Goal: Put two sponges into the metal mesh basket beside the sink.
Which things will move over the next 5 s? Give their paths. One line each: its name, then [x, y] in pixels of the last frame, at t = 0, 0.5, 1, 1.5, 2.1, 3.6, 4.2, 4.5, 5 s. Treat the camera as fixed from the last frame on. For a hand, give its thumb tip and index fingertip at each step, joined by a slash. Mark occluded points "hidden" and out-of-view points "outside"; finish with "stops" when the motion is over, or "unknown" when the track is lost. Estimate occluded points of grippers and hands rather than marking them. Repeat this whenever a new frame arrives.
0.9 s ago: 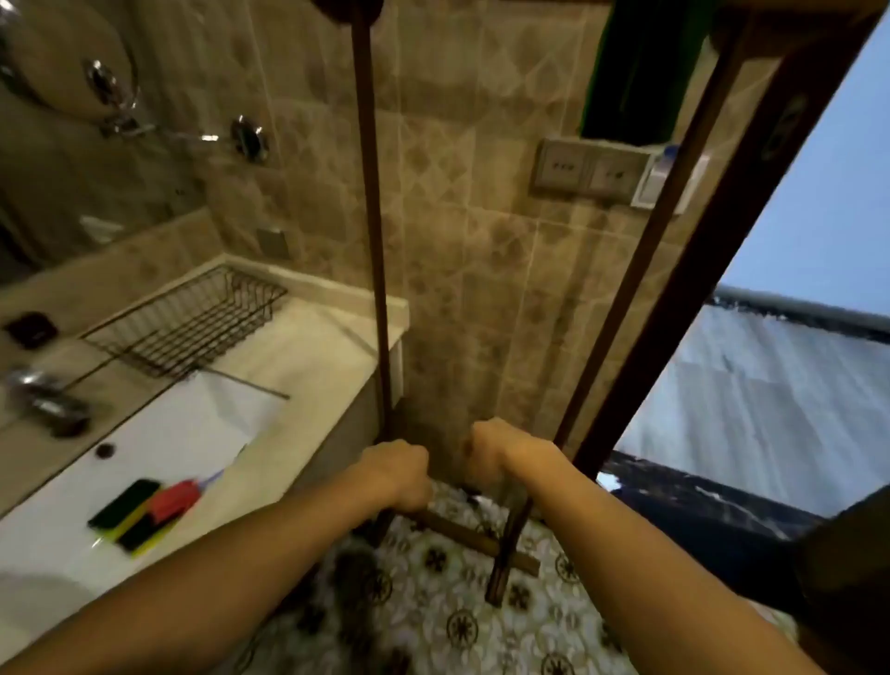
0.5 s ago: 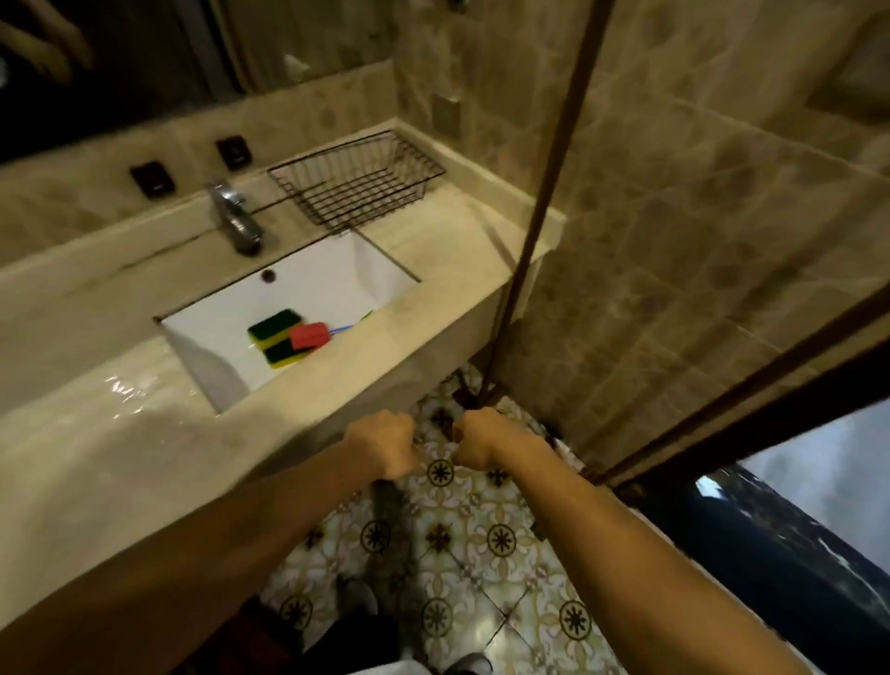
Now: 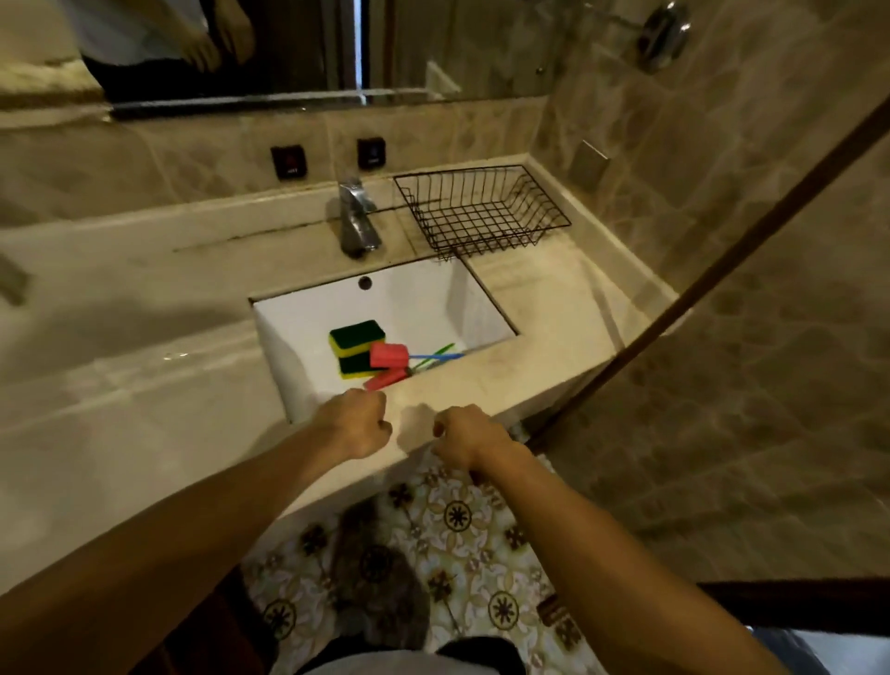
green and yellow sponge: [357, 337] [357, 337] [357, 337] [353, 336] [388, 317] [455, 191] [436, 205] [444, 215] [444, 215]
green and yellow sponge: [357, 365] [357, 365] [357, 365] [356, 363] [365, 360] [452, 224] [441, 212] [447, 196] [451, 206]
left hand: [386, 420]/[377, 415] [394, 355]/[389, 357] [344, 350]/[335, 346] [352, 340]/[354, 341] [349, 374]/[354, 337] [444, 235]/[438, 211] [436, 225]/[429, 198] [439, 208]/[430, 182] [450, 223]/[427, 205]
right hand: [430, 444]/[440, 433] [437, 351]/[436, 353] [393, 313]/[395, 318] [371, 339]/[350, 329] [402, 324]/[393, 317] [471, 204]/[456, 196] [449, 226]/[435, 207] [486, 210]/[472, 194] [480, 236]/[473, 229]

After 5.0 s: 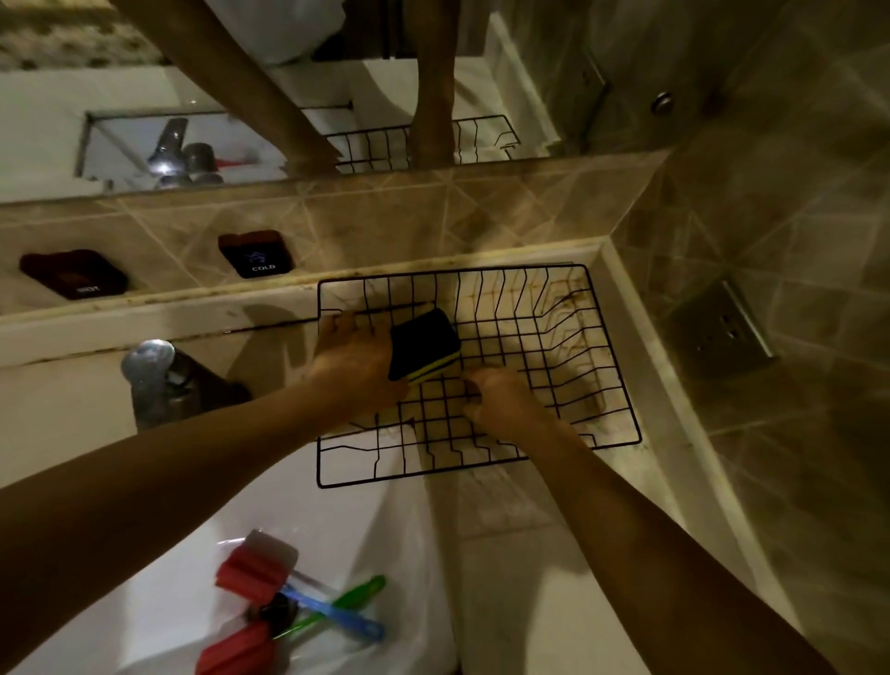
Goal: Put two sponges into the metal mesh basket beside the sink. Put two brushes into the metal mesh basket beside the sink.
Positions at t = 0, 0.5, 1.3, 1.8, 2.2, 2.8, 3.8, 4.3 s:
green and yellow sponge: [421, 345] [411, 332] [400, 334] stops
red sponge brush with blue handle: [285, 589] [285, 589] [285, 589] [285, 589] [283, 595] [295, 567] [478, 374] [441, 381]
red sponge brush with green handle: [275, 639] [275, 639] [275, 639] [275, 639] [275, 641] [264, 620] [446, 447] [446, 428]
left hand: [406, 387]/[381, 332] [370, 363]/[371, 298] [298, 534]/[292, 501] outside/[197, 668] outside/[229, 628] [189, 671]/[198, 637] [386, 477]/[396, 430] [414, 444]/[409, 410]
right hand: [464, 405]/[462, 378] [465, 420]/[458, 387] [353, 513]/[347, 507] [300, 641]/[295, 618] [331, 616]/[326, 608] [357, 599]/[342, 603] [561, 414]/[541, 409] [503, 378]/[490, 381]

